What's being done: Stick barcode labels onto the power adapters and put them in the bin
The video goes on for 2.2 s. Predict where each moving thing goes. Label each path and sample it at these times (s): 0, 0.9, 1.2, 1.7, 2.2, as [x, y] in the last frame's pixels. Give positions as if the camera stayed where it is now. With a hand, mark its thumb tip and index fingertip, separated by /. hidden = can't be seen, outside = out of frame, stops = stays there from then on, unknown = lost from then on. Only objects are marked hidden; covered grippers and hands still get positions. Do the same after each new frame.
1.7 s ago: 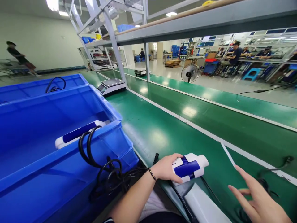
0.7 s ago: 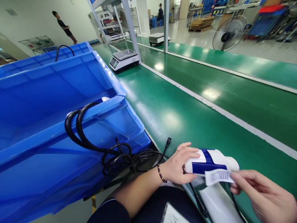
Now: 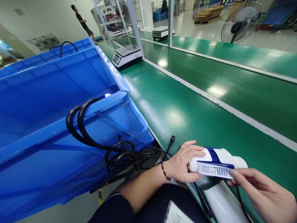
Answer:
white barcode label: [215, 170] [216, 170] [215, 169] [218, 175] [222, 172]
left hand: [203, 177]/[207, 156] [202, 166]/[208, 157] [203, 177]/[207, 156] [203, 181]/[209, 160] unknown
right hand: [233, 175]/[232, 174] [232, 174]/[231, 175] [232, 174]/[231, 175] [238, 188]/[240, 181] [170, 182]/[176, 153]

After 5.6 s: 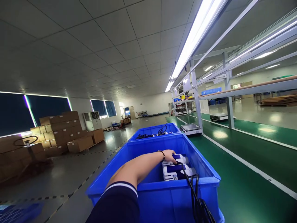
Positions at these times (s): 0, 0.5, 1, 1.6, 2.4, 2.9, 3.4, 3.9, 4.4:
left hand: [177, 165]/[176, 156] [175, 152]/[177, 141] unknown

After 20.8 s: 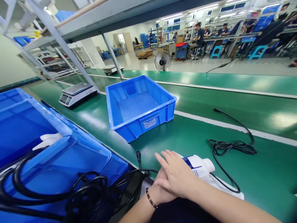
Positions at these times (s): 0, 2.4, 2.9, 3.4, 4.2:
white label backing sheet: [223, 188] [223, 188] [223, 188] [196, 168] [180, 156]

